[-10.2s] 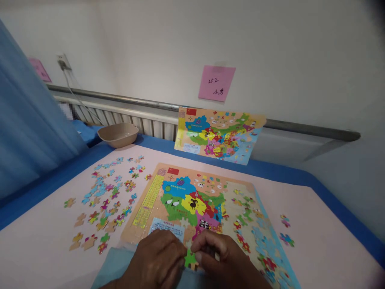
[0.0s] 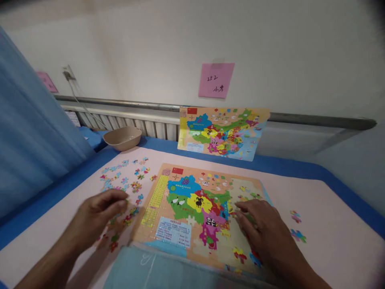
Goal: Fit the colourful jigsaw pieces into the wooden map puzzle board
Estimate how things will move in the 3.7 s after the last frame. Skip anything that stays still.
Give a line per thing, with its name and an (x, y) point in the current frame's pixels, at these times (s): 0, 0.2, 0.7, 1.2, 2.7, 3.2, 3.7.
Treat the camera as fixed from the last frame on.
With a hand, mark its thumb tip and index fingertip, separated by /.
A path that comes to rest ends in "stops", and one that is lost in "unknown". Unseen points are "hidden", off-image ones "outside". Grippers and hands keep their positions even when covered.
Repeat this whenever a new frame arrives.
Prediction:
tan and green jigsaw piece: (129, 202) (180, 222) (195, 234) (196, 237) hidden hidden hidden
left hand: (127, 201)/(126, 199) (177, 223)/(175, 227) (190, 233)/(194, 236) (188, 229)/(190, 232) (203, 288)/(201, 288) unknown
right hand: (238, 210)/(234, 208) (224, 230)/(217, 226) (206, 242)/(196, 233) (205, 240)/(199, 243) (210, 234)/(208, 244) (201, 217)/(198, 227) (201, 220)/(201, 233)

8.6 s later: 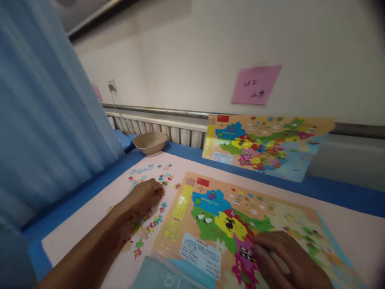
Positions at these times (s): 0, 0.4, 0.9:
left hand: (159, 197)/(162, 197) (157, 202)/(157, 201) (154, 202)/(154, 205)

